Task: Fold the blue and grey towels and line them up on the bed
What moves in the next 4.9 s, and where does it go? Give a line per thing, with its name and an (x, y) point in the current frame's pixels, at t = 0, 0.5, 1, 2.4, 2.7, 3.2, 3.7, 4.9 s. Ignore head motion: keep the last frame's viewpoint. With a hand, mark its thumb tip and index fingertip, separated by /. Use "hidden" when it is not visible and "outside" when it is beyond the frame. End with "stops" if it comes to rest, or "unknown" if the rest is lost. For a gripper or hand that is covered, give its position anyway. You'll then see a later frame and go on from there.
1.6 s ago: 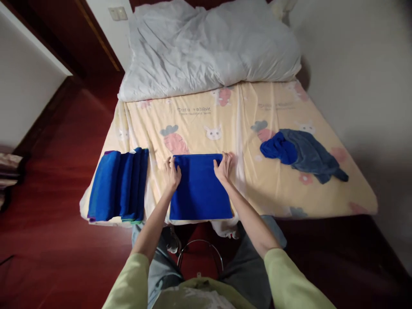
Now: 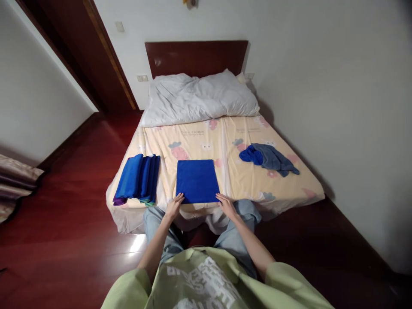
left hand: (176, 205)/(185, 197) (174, 204)/(182, 196) (174, 206)/(181, 199) (175, 194)/(176, 196) (176, 194)/(176, 196) (176, 195)/(176, 196) (176, 197)/(176, 196) (174, 208)/(180, 200)
right hand: (220, 202)/(213, 197) (219, 201)/(213, 197) (220, 203)/(214, 198) (218, 191)/(217, 193) (218, 191)/(217, 192) (218, 192)/(218, 191) (219, 196)/(214, 194) (222, 204)/(213, 198)

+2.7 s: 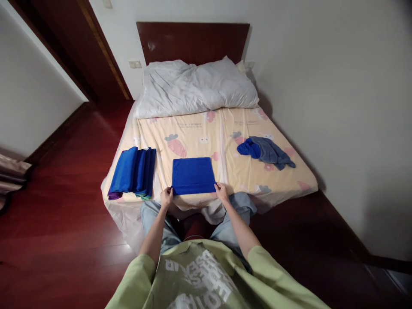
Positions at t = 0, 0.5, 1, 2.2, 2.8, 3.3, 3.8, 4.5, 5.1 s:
left hand: (172, 188)/(173, 190) (173, 189)/(172, 190) (172, 190)/(173, 190) (171, 201)/(177, 194) (171, 192)/(172, 191) (172, 190)/(172, 192) (172, 192)/(172, 193) (172, 192)/(173, 189) (173, 197)/(179, 187)
right hand: (215, 184)/(214, 185) (215, 185)/(215, 184) (215, 189)/(211, 187) (219, 197)/(210, 191) (217, 188)/(215, 187) (215, 185)/(214, 186) (215, 185)/(215, 187) (216, 187)/(215, 184) (214, 192)/(208, 186)

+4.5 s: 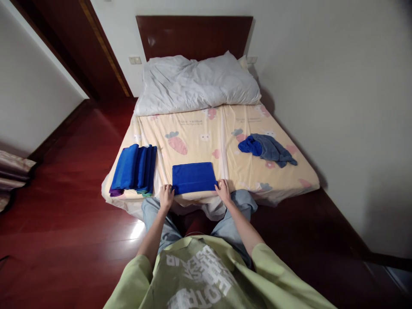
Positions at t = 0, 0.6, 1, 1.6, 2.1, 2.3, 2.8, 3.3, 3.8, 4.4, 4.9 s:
left hand: (173, 189)/(174, 186) (174, 193)/(180, 184) (172, 198)/(178, 189) (173, 186)/(174, 187) (174, 186)/(174, 188) (174, 186)/(174, 188) (176, 189)/(180, 185) (173, 192)/(179, 185) (173, 188)/(173, 186) (173, 181)/(172, 184) (178, 188)/(179, 182)
right hand: (216, 184)/(216, 181) (215, 189)/(209, 183) (218, 193)/(211, 187) (214, 181)/(216, 186) (214, 180)/(215, 184) (214, 181)/(216, 184) (215, 186)/(210, 182) (217, 187)/(210, 182) (215, 183)/(215, 183) (213, 178)/(214, 180) (212, 184)/(208, 180)

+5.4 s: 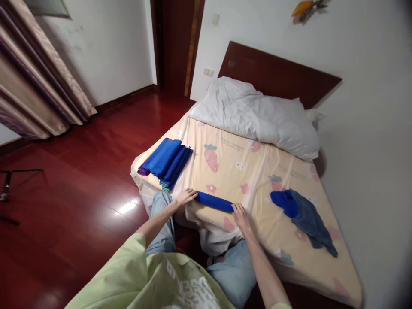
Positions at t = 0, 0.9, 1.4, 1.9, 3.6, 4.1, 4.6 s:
blue towel: (214, 202) (165, 155) (184, 169) (186, 172) (190, 168) stops
left hand: (193, 198)/(197, 196) (151, 175)/(153, 167) (175, 190)/(181, 186) (179, 191)/(184, 188) unknown
right hand: (236, 212)/(229, 206) (182, 139)/(179, 139) (194, 153)/(192, 155) (195, 157)/(191, 158) (298, 225)/(301, 224) (323, 226)/(323, 224) (322, 222)/(312, 215)

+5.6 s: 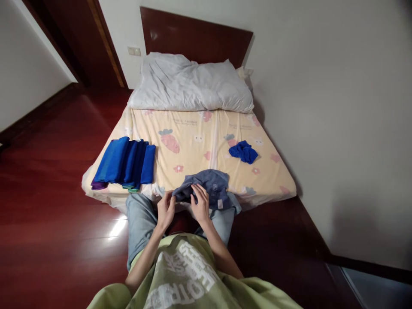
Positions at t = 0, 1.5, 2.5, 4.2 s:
grey towel: (206, 187) (188, 192) (169, 189) (201, 172)
left hand: (174, 195)/(176, 192) (157, 186)/(154, 187) (124, 172)/(119, 173) (128, 166)/(130, 160)
right hand: (193, 195)/(190, 184) (188, 208)/(184, 205) (218, 196)/(217, 196) (283, 162)/(278, 165)

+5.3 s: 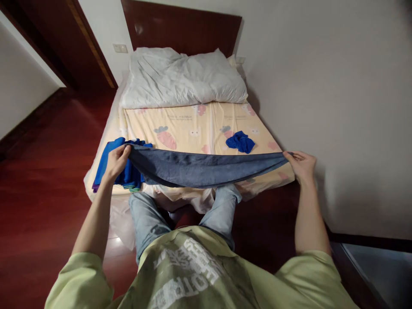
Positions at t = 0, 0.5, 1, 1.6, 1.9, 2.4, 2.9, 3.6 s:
grey towel: (203, 169) (212, 162) (212, 163) (207, 154) (206, 130) (202, 159) (203, 162) (204, 165)
left hand: (130, 147)/(125, 157) (141, 139)/(141, 144) (137, 134)/(138, 137) (146, 118)/(144, 123) (130, 107)/(131, 112) (156, 170)/(156, 171) (154, 174)/(154, 177) (157, 184)/(158, 187)
right hand: (283, 154)/(286, 152) (290, 152)/(292, 153) (292, 149)/(293, 150) (271, 132)/(273, 135) (283, 127)/(283, 128) (251, 172)/(252, 172) (253, 180)/(252, 177) (254, 183)/(251, 179)

